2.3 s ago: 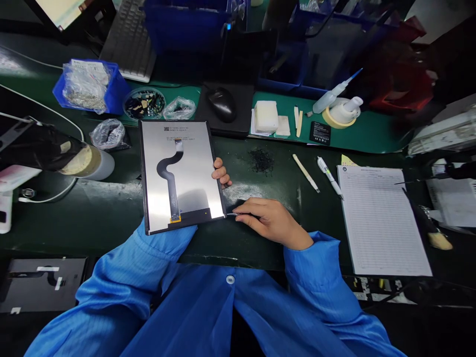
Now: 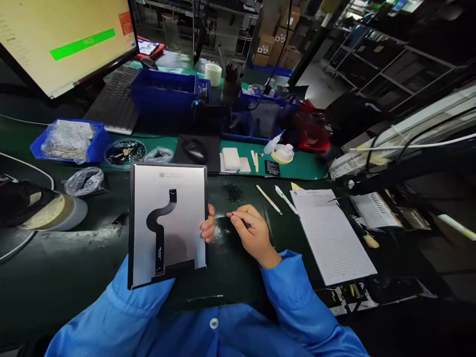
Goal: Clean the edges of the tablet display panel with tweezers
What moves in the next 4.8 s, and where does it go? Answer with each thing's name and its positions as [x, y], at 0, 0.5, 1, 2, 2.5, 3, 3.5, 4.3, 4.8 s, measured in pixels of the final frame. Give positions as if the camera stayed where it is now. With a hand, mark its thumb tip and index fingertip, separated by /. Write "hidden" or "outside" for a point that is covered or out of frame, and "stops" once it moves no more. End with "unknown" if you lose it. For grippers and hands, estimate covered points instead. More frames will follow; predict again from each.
tablet display panel with flex cable: hidden hidden hidden [164, 216] [164, 215] [164, 213] [156, 212] [154, 218] [153, 222]
metal tweezers: [229, 215] [234, 209] [218, 210] [212, 207] stops
long wooden stick tool: [269, 199] [269, 199] [269, 199] [233, 196] [237, 198] [233, 200] [246, 199] [247, 207] [255, 207]
right hand: [234, 217]/[226, 217] [248, 208]/[241, 206] [234, 215]/[229, 214] [226, 202]/[229, 197] [224, 204]/[223, 202] [222, 204]/[219, 207] [231, 200]/[228, 202] [232, 198]/[227, 195] [233, 198]/[237, 198]

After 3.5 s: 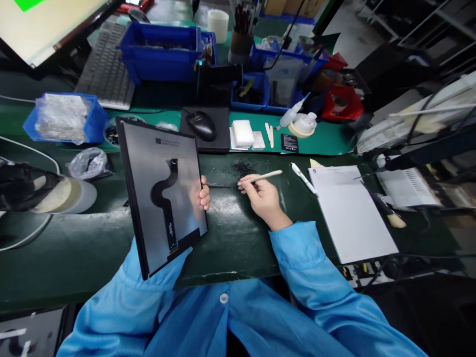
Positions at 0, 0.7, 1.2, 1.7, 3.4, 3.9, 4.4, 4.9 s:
tablet display panel with flex cable: [164, 194] [162, 200] [161, 205] [160, 205] [166, 211] [165, 212] [166, 217] [161, 223]
metal tweezers: [223, 186] [223, 186] [223, 186] [223, 186] [236, 197] [243, 209] stops
long wooden stick tool: [260, 178] [262, 187] [270, 186] [266, 179] [285, 186] stops
right hand: [243, 180]/[240, 182] [246, 177]/[239, 175] [247, 177]/[250, 177] [261, 168]/[259, 168] [227, 202]/[221, 206] [220, 221]/[221, 225] [222, 219]/[224, 224] [221, 218]/[230, 220]

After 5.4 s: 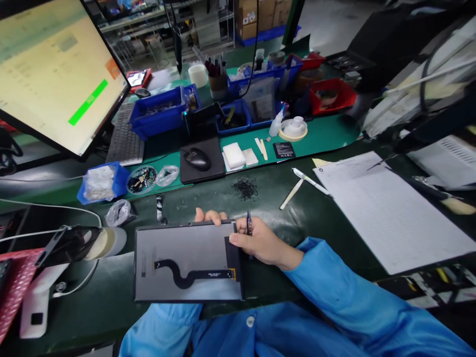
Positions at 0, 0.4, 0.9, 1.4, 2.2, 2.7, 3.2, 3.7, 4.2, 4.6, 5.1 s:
tablet display panel with flex cable: [188, 262] [189, 268] [191, 264] [189, 271] stops
left hand: [201, 209]/[216, 227] [195, 209]/[209, 234] [196, 209]/[210, 233] [202, 208]/[213, 232] [202, 209]/[216, 233] [201, 209]/[213, 232] [202, 209]/[216, 233] stops
right hand: [225, 241]/[245, 242] [227, 240]/[232, 243] [232, 227]/[234, 237] [235, 229]/[238, 234] [239, 233]/[242, 236] [235, 228]/[242, 237] [238, 229]/[246, 240] [240, 235]/[242, 236] stops

